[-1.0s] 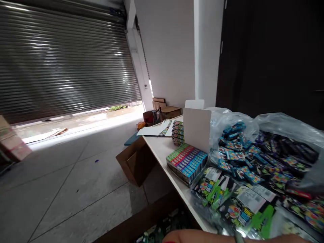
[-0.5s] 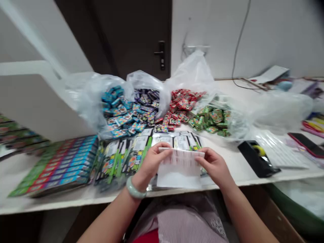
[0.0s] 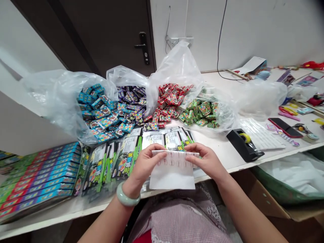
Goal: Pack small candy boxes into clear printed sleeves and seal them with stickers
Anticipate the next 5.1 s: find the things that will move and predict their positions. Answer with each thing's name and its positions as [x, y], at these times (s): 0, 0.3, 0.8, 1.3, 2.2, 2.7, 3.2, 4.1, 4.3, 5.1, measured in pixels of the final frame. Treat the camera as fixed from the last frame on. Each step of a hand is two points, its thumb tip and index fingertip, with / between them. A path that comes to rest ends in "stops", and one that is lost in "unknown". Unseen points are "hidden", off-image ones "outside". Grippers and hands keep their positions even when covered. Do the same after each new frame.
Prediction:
white sticker sheet: [173, 170] [174, 171] [173, 170] [176, 176] [175, 173] [186, 168] [190, 141] [202, 137] [207, 144] [217, 151]
small green candy box: hidden hidden hidden hidden hidden hidden [212, 159] [225, 147] [227, 143] [216, 153]
left hand: [167, 153]/[164, 152] [168, 155]/[166, 155] [168, 155]/[165, 157] [169, 156]/[166, 158] [170, 155]/[169, 156] [180, 145]/[178, 145] [186, 130]/[181, 129] [200, 128]/[195, 127] [206, 134]/[202, 133] [161, 145]/[159, 138]
right hand: [184, 156]/[185, 152] [183, 155]/[186, 158] [180, 159]/[184, 162] [180, 161]/[182, 164] [183, 161]/[182, 153] [203, 149]/[205, 154] [213, 160]/[212, 152] [225, 150]/[226, 144] [228, 150]/[227, 142] [193, 148]/[189, 143]

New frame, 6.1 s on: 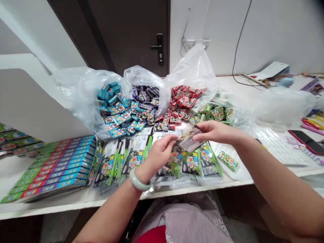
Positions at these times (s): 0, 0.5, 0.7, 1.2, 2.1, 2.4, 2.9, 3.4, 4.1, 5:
clear sleeve with black and green print: [184, 146] [179, 145] [171, 146] [175, 164] [176, 192] [174, 192] [174, 192] [175, 193] [176, 185] [185, 186]
left hand: [175, 141]/[180, 141] [174, 148]/[179, 141] [167, 142]/[171, 141] [171, 146]/[172, 144] [165, 170]/[165, 168] [165, 166]/[165, 162] [169, 166]/[167, 166] [168, 173]/[169, 170] [170, 164]/[168, 163] [178, 165]/[179, 166]
right hand: [190, 137]/[189, 136] [186, 140]/[182, 144] [189, 135]/[188, 124] [182, 159]/[187, 162] [186, 173]/[181, 166] [184, 165]/[183, 161] [179, 165]/[180, 166] [183, 173]/[180, 171] [225, 153]/[221, 147] [221, 161]/[221, 162]

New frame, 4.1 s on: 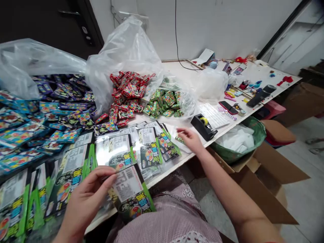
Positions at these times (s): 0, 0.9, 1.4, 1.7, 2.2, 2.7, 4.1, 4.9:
clear sleeve with black and green print: [132, 194] [138, 192] [126, 201] [125, 201] [127, 198] [107, 177] [110, 170] [97, 175]
small green candy box: hidden hidden hidden hidden hidden hidden [148, 135] [142, 144]
left hand: [116, 175]/[115, 174] [125, 173]/[126, 173] [119, 177]/[120, 177] [121, 176]/[121, 176] [125, 174]/[119, 170] [77, 163]/[77, 157] [116, 181]/[124, 155] [107, 188]/[100, 157]
right hand: [178, 136]/[174, 132] [169, 149]/[170, 149] [126, 169]/[126, 171] [125, 167]/[126, 170] [124, 170]/[124, 164] [155, 121]/[153, 121] [155, 134]/[153, 129] [143, 154]/[136, 135]

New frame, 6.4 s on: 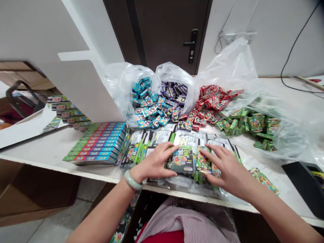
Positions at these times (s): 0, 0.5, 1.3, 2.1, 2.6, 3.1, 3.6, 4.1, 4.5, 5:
clear sleeve with black and green print: [175, 161] [176, 162] [176, 157] [167, 155] [167, 148] [169, 153] [172, 158] [174, 160] [162, 151] [157, 149]
small green candy box: [204, 161] [203, 168] [196, 157] hidden hidden hidden hidden hidden hidden hidden
small red candy box: hidden hidden hidden [205, 110] [215, 143] [209, 155] [199, 161] [195, 162] hidden hidden
left hand: [177, 177]/[182, 147] [179, 180]/[184, 150] [176, 170]/[179, 143] [168, 164]/[174, 145] [170, 158]/[172, 139] [170, 164]/[174, 143] [173, 172]/[180, 149] [175, 174]/[180, 149] [167, 164]/[169, 141] [161, 160]/[161, 138]
right hand: [207, 170]/[199, 151] [206, 181]/[200, 160] [195, 157]/[190, 153] [204, 115]/[204, 117] [217, 144]/[214, 140] [209, 165]/[210, 146] [204, 175]/[192, 152] [194, 177]/[189, 148] [191, 131]/[189, 127] [191, 131]/[187, 131]

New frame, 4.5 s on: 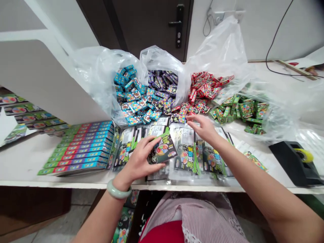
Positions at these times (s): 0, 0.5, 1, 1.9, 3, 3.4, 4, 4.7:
clear sleeve with black and green print: [157, 150] [151, 148] [161, 153] [169, 160] [138, 156] [151, 155] [166, 155] [173, 160]
small purple candy box: [179, 119] [184, 123] [190, 143] [187, 157] hidden hidden hidden hidden
small blue candy box: hidden hidden hidden hidden [159, 103] [200, 128] [196, 144] [197, 157]
left hand: [164, 163]/[163, 139] [156, 159]/[154, 136] [164, 165]/[165, 141] [169, 174]/[173, 147] [145, 167]/[139, 142] [155, 164]/[153, 141] [168, 168]/[169, 142] [175, 176]/[179, 148]
right hand: [185, 125]/[183, 121] [185, 124]/[181, 125] [190, 150]/[193, 134] [193, 168]/[179, 144] [158, 109]/[158, 109] [193, 130]/[192, 125] [199, 153]/[193, 134] [201, 170]/[188, 147]

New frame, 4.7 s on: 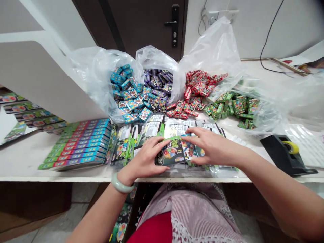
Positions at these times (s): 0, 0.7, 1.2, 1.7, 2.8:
clear sleeve with black and green print: [166, 153] [187, 179] stops
small blue candy box: [189, 149] [181, 150] [187, 154] [190, 154] [188, 158]
left hand: [169, 168]/[172, 141] [181, 162]/[173, 148] [180, 164]/[178, 153] [180, 153]/[181, 150] [182, 162]/[182, 161]
right hand: [192, 161]/[180, 140] [195, 162]/[186, 151] [197, 163]/[198, 149] [202, 153]/[200, 152] [195, 156]/[197, 161]

